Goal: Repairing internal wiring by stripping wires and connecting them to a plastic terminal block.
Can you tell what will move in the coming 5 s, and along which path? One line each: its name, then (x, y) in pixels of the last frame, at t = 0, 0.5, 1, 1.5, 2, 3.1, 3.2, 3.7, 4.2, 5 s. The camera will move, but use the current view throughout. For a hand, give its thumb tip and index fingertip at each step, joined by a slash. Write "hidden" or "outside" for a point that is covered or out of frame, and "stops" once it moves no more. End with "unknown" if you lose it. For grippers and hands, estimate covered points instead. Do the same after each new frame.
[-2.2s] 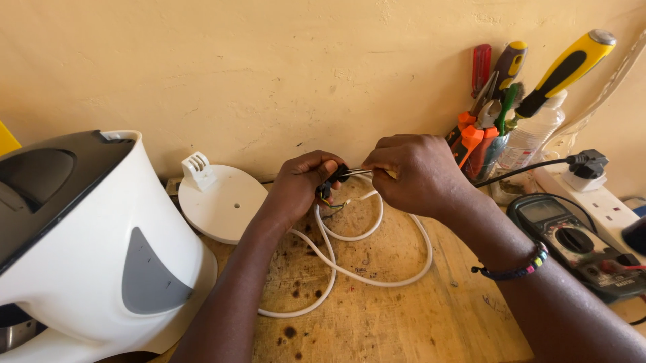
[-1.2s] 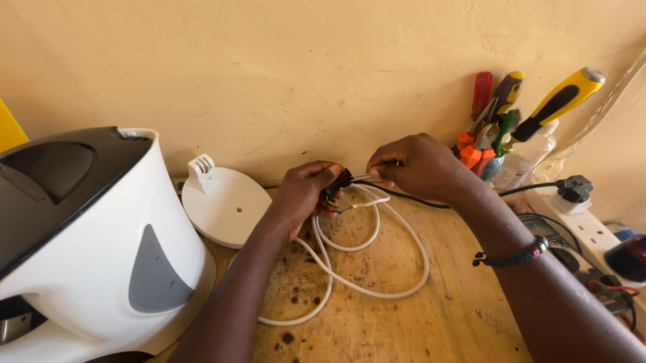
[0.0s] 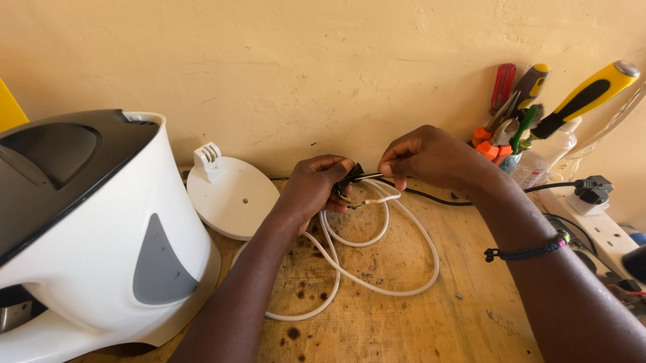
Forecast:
black plastic terminal block: (348, 178) (350, 181) (351, 183) (352, 185) (347, 180) (320, 141) (320, 141) (348, 151) (362, 151) (332, 143)
metal tweezers: (378, 175) (369, 178) (370, 181) (372, 183) (363, 179) (376, 157) (374, 147) (369, 147) (379, 139) (368, 144)
left hand: (349, 161)/(355, 164) (351, 165)/(357, 167) (353, 168)/(359, 169) (355, 171)/(362, 172) (351, 163)/(359, 163) (302, 129)/(317, 118) (302, 128)/(319, 118) (331, 139)/(344, 131) (357, 160)/(353, 147) (327, 144)/(328, 140)
right hand: (387, 169)/(375, 171) (376, 172)/(367, 177) (377, 175)/(366, 180) (377, 178)/(365, 182) (374, 170)/(369, 183) (385, 165)/(385, 158) (373, 161)/(374, 151) (348, 162)/(347, 153) (360, 160)/(361, 147) (357, 161)/(351, 154)

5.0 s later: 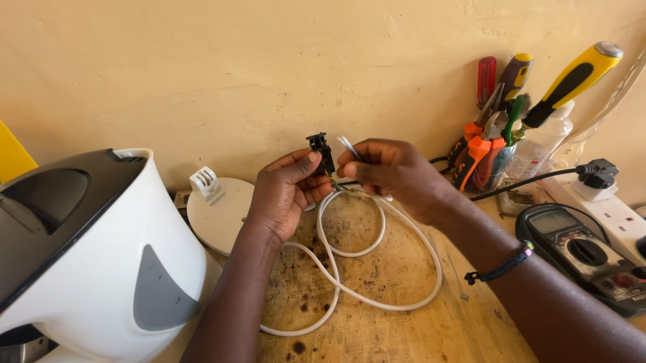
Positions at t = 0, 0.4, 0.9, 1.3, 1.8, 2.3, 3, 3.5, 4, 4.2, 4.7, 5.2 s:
black plastic terminal block: (322, 153) (325, 157) (319, 152) (328, 171) (334, 164) (338, 165) (343, 165) (338, 163) (325, 144) (326, 147) (312, 147) (314, 149)
metal tweezers: (354, 152) (357, 158) (361, 145) (353, 163) (354, 146) (353, 148) (354, 146) (345, 149) (339, 165) (336, 178) (320, 193) (319, 195)
left hand: (317, 155)/(318, 151) (318, 159)/(322, 161) (313, 156)/(315, 167) (323, 171)/(323, 180) (350, 177)/(324, 145) (354, 175)/(346, 151) (353, 177)/(344, 151) (346, 173)/(340, 148) (326, 167)/(313, 137) (316, 150)/(314, 140) (305, 149)/(307, 135) (303, 150)/(309, 133)
right hand: (345, 170)/(340, 163) (338, 175)/(339, 170) (348, 151)/(341, 161) (331, 172)/(329, 167) (348, 155)/(344, 155) (353, 153)/(352, 154) (359, 155)/(359, 155) (353, 159)/(356, 157) (338, 172)/(343, 162) (341, 177)/(343, 172) (329, 187)/(327, 184) (329, 190)/(328, 184)

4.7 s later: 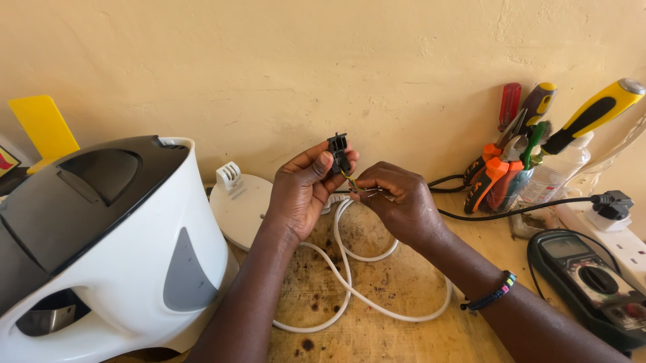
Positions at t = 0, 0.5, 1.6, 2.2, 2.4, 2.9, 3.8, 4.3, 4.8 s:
black plastic terminal block: (338, 153) (340, 155) (314, 144) (318, 145) (314, 145) (332, 155) (364, 179) (365, 180) (366, 171)
metal tweezers: (370, 191) (370, 193) (421, 155) (443, 224) (449, 228) (435, 226) stops
left hand: (331, 154)/(333, 141) (330, 154)/(336, 139) (299, 145)/(306, 131) (305, 143)/(312, 131) (302, 142)/(308, 129) (323, 151)/(329, 137) (381, 205)/(370, 153) (379, 209)/(370, 158) (373, 192)/(363, 158)
right hand: (352, 193)/(350, 189) (351, 195)/(351, 189) (413, 171)/(402, 162) (407, 199)/(399, 204) (408, 204)/(400, 210) (410, 160)/(393, 157) (372, 192)/(375, 146) (372, 193)/(378, 145) (378, 186)/(382, 150)

